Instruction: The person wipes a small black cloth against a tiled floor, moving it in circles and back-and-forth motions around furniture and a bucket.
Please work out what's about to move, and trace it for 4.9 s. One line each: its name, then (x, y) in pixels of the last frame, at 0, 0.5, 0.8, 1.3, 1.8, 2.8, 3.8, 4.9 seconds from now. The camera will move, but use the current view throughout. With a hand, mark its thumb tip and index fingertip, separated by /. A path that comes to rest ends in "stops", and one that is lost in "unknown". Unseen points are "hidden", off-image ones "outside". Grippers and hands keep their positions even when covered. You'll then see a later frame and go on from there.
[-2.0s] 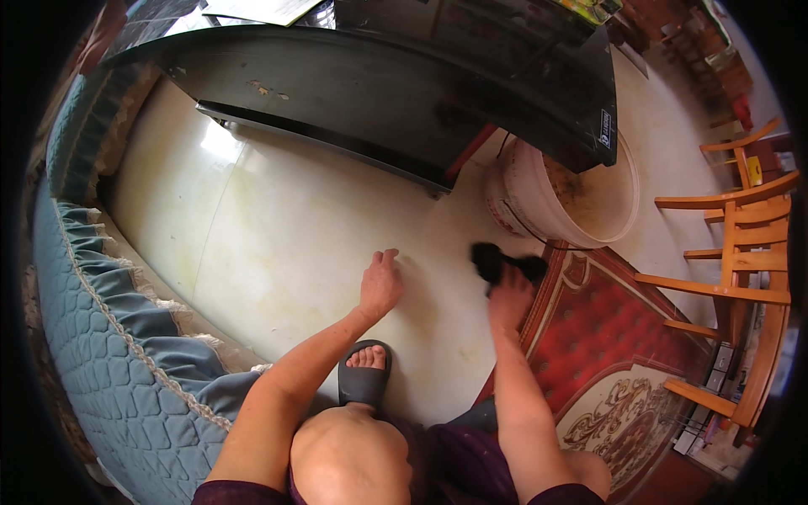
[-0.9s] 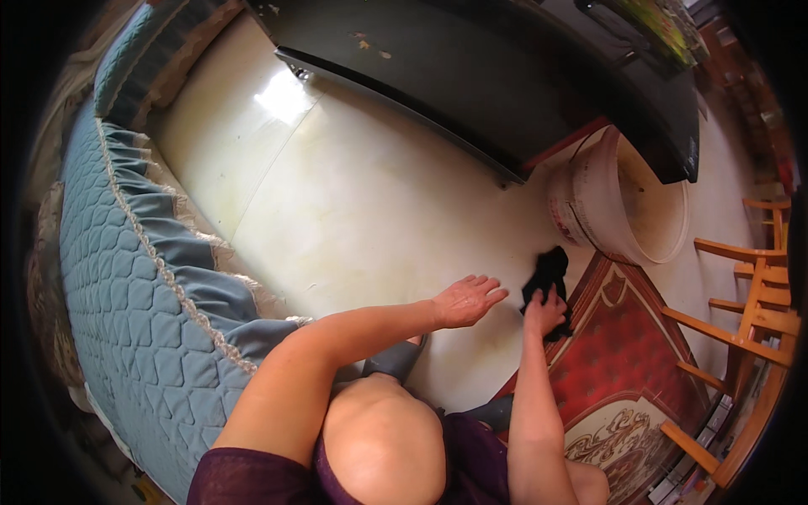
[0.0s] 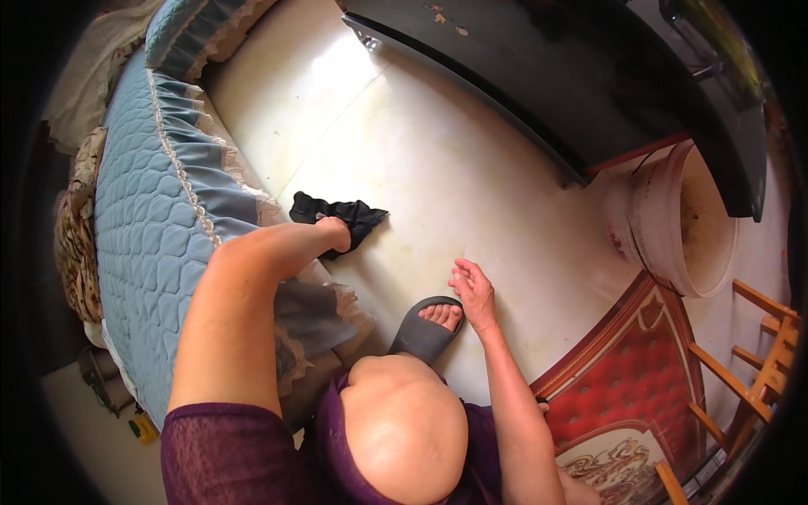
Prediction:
small black cloth: (338, 221) (498, 257) (572, 276) (477, 220) (602, 367) (487, 225) (554, 238) (630, 462)
left hand: (341, 240)/(335, 235) (502, 277)/(489, 268) (571, 283)/(560, 281) (444, 234)/(451, 218) (522, 327)/(538, 319) (468, 246)/(484, 223) (508, 262)/(514, 249) (616, 412)/(626, 403)
right hand: (457, 274)/(460, 260) (527, 281)/(522, 277) (598, 282)/(595, 276) (456, 253)/(466, 221) (597, 366)/(608, 363) (507, 274)/(512, 261) (524, 261)/(545, 238) (620, 470)/(628, 468)

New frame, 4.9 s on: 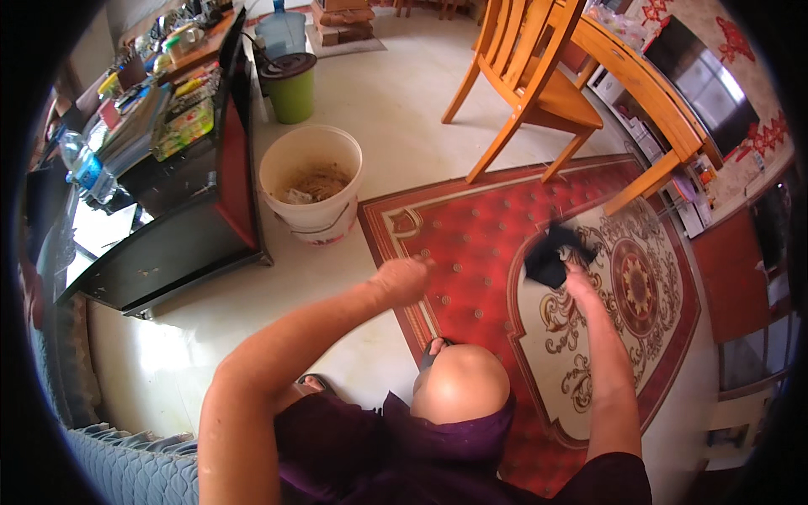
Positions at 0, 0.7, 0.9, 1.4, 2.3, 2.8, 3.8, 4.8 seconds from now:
small black cloth: (554, 255) (599, 289) (598, 287) (559, 280) (497, 269) (415, 271) (390, 322) (400, 294)
left hand: (427, 282)/(429, 270) (444, 288)/(446, 265) (522, 285)/(520, 247) (533, 266)/(528, 248) (453, 260)/(459, 239) (354, 278)/(361, 271) (377, 337)/(369, 315) (382, 314)/(378, 302)
right hand: (556, 266)/(564, 256) (617, 266)/(611, 266) (640, 270)/(620, 259) (590, 286)/(591, 272) (545, 274)/(540, 270) (467, 288)/(463, 274) (419, 338)/(411, 329) (418, 312)/(411, 294)

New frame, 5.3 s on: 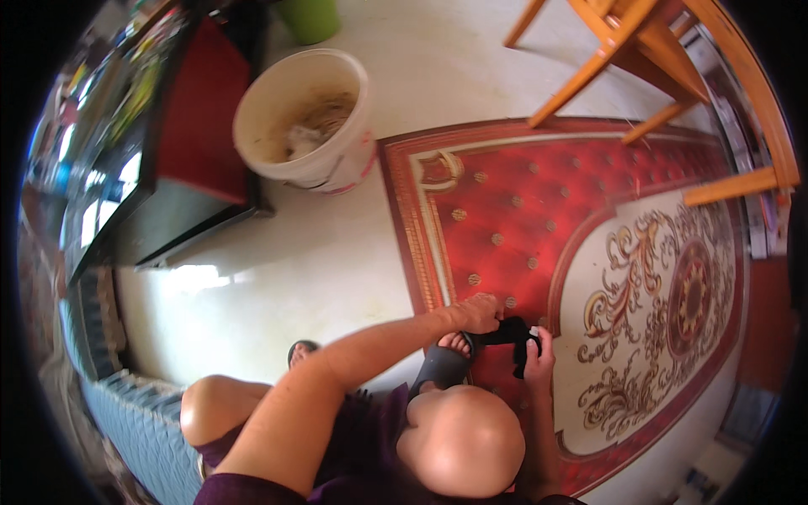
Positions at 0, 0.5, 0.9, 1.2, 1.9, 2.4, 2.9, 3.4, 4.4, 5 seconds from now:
small black cloth: (510, 335) (314, 290) (324, 340) (283, 312) (245, 282) (257, 268) (267, 255) (269, 295) (263, 356) (253, 300)
left hand: (496, 323)/(497, 319) (291, 292)/(294, 287) (293, 339)/(295, 333) (265, 311)/(269, 303) (238, 306)/(243, 302) (277, 299)/(269, 276) (272, 286)/(269, 261) (304, 301)/(282, 280) (260, 341)/(262, 349) (269, 305)/(254, 296)
right hand: (532, 340)/(535, 328) (344, 288)/(335, 279) (332, 343)/(330, 327) (284, 328)/(280, 312) (279, 262)/(257, 270) (277, 255)/(257, 248) (294, 263)/(280, 246) (294, 284)/(281, 276) (276, 296)/(268, 293) (273, 292)/(250, 292)

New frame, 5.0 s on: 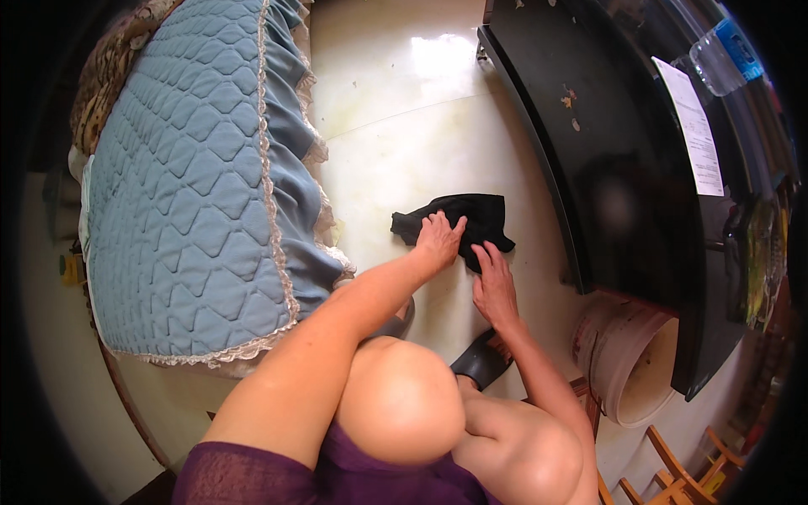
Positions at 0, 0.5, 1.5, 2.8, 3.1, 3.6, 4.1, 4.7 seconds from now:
small black cloth: (460, 225) (428, 214) (513, 223) (513, 232) (513, 232) (481, 203) (358, 223) (527, 271)
left hand: (454, 244)/(461, 218) (419, 118)/(414, 108) (377, 212)/(352, 205) (533, 311)/(538, 308) (494, 290)/(493, 288) (432, 240)/(417, 220) (396, 235)/(378, 215) (436, 262)/(439, 243)
right hand: (480, 277)/(479, 246) (434, 203)/(428, 193) (514, 249)/(514, 232) (635, 407)/(646, 409) (615, 370)/(636, 356) (465, 217)/(465, 194) (351, 264)/(340, 248) (515, 292)/(525, 275)

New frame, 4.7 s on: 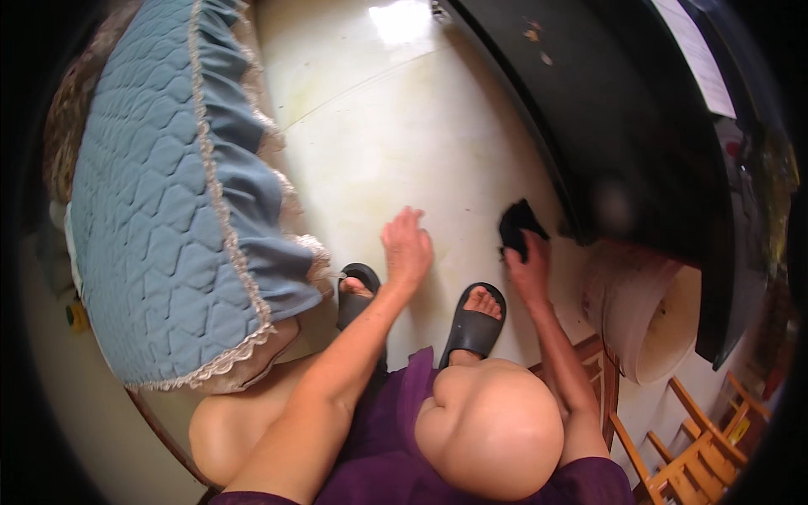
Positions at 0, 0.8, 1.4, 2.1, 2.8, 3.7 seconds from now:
small black cloth: (520, 229) (545, 310) (492, 195) (543, 301) (445, 175) (288, 141)
left hand: (420, 233)/(419, 212) (446, 195)/(448, 189) (450, 217)/(450, 207) (465, 305)/(474, 295) (437, 208)/(458, 175) (289, 134)/(285, 156)
right hand: (510, 253)/(518, 233) (531, 332)/(541, 310) (472, 234)/(473, 205) (544, 304)/(556, 290) (493, 260)/(486, 230) (396, 202)/(395, 203)

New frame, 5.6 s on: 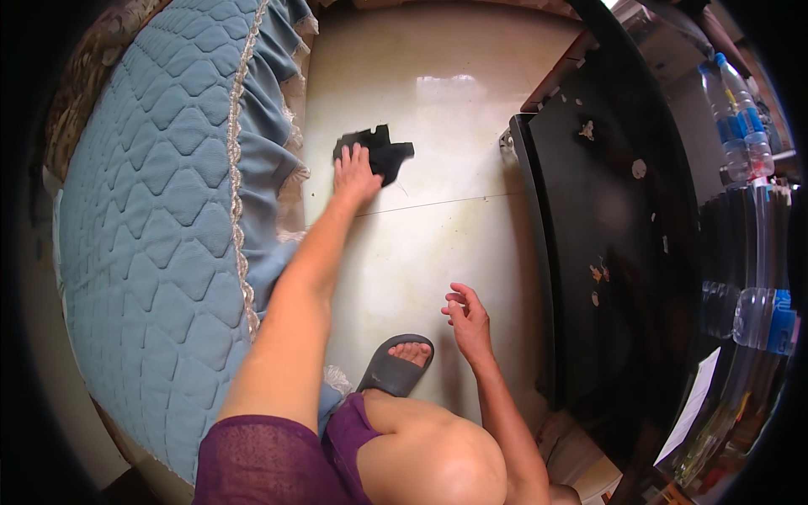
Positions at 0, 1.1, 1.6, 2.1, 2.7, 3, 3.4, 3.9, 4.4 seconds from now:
small black cloth: (372, 155) (341, 209) (396, 149) (465, 236) (428, 212) (485, 261) (482, 235) (381, 225) (481, 319)
left hand: (379, 174)/(364, 150) (360, 230)/(336, 212) (424, 171)/(407, 146) (455, 254)/(465, 242) (436, 243)/(445, 220) (471, 286)/(487, 272) (487, 266)/(499, 241) (389, 251)/(388, 228) (486, 319)/(486, 307)
right hand: (454, 302)/(454, 286) (440, 298)/(439, 281) (455, 325)/(453, 313) (464, 320)/(464, 310) (464, 308)/(471, 288) (488, 315)/(496, 292) (482, 352)/(485, 342) (450, 330)/(462, 310) (498, 326)/(507, 313)

